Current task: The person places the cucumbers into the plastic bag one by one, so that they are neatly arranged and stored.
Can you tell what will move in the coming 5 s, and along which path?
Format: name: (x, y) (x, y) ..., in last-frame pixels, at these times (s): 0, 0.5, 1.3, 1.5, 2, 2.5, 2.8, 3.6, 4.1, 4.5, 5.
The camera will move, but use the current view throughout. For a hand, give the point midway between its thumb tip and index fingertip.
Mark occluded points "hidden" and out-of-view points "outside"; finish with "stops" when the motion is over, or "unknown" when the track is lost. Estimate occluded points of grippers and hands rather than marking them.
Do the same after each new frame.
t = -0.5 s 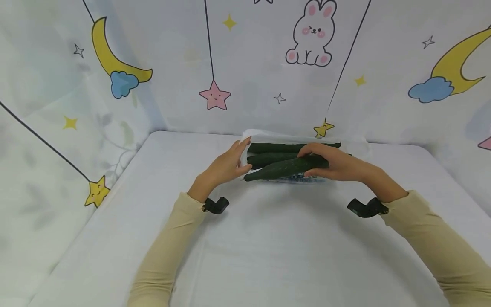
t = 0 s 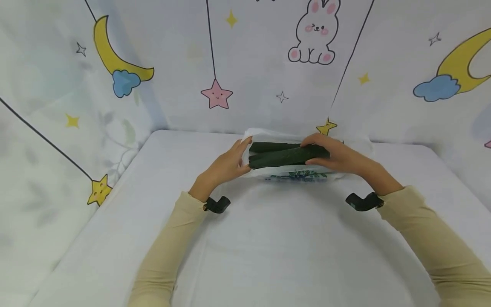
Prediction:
dark green cucumber: (295, 156) (297, 152) (297, 148) (297, 148) (298, 147) (300, 148) stops
left hand: (253, 154) (254, 153) (253, 153) (253, 153) (254, 154) (255, 153) (256, 153) (257, 134) (261, 138) (259, 138) (258, 139)
right hand: (308, 159) (308, 152) (302, 149) (303, 148) (303, 147) (302, 148) (304, 149) (332, 138) (345, 139) (346, 143) (346, 146)

